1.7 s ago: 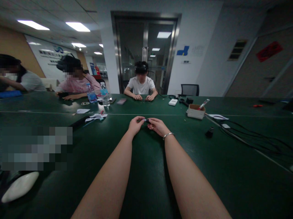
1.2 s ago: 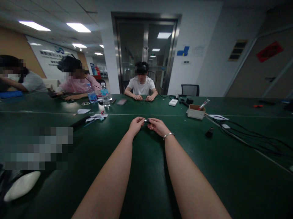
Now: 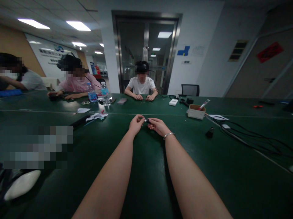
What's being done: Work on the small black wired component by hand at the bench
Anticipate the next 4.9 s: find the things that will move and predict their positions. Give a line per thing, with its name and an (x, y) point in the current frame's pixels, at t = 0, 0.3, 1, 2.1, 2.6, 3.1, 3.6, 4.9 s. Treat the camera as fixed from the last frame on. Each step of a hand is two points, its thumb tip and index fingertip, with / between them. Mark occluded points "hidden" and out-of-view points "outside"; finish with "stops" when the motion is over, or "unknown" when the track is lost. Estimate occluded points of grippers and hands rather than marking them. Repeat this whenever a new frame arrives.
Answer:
left hand: (145, 119)/(144, 118) (146, 119)/(145, 119) (146, 119)/(146, 119) (146, 118)/(144, 123) (144, 117)/(143, 126) (145, 117)/(143, 125) (144, 119)/(145, 118) (144, 116)/(145, 122)

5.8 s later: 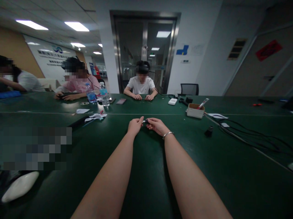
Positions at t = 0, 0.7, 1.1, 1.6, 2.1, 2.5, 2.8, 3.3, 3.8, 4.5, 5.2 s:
left hand: (143, 116)/(142, 125) (145, 119)/(144, 119) (144, 116)/(142, 124) (143, 115)/(143, 124) (143, 118)/(144, 118) stops

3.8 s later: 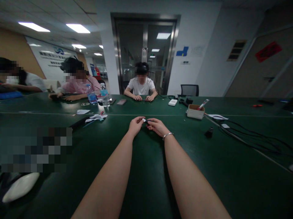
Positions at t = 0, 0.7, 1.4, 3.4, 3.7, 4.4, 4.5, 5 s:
small black component with silver tip: (146, 121) (146, 121) (146, 122) (100, 125) (97, 128) (142, 122) (142, 122) (146, 125)
left hand: (145, 120)/(145, 118) (144, 119)/(144, 119) (145, 119)/(145, 120) (109, 125)/(107, 125) (100, 128)/(100, 126) (145, 120)/(144, 119) (145, 121)/(143, 120) (145, 123)/(145, 122)
right hand: (147, 122)/(148, 120) (147, 122)/(147, 120) (147, 123)/(147, 120) (198, 122)/(210, 119) (198, 128)/(201, 126) (146, 123)/(145, 121) (145, 125)/(144, 123) (148, 125)/(149, 121)

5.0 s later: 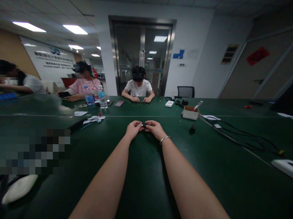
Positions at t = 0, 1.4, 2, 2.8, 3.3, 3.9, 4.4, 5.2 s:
small black component with silver tip: (143, 126) (143, 126) (138, 123) (91, 130) (79, 141) stops
black plug housing: (192, 129) (192, 129) (192, 129) (176, 127) (169, 126) (149, 124) (147, 124) (144, 126)
left hand: (142, 124)/(142, 123) (141, 120)/(140, 128) (138, 119)/(138, 120) (94, 129)/(93, 130) (78, 136)/(76, 136) (85, 136)/(81, 131) (145, 125)/(146, 124) (142, 122)/(141, 126)
right hand: (145, 126)/(145, 123) (147, 126)/(147, 122) (142, 131)/(141, 127) unknown

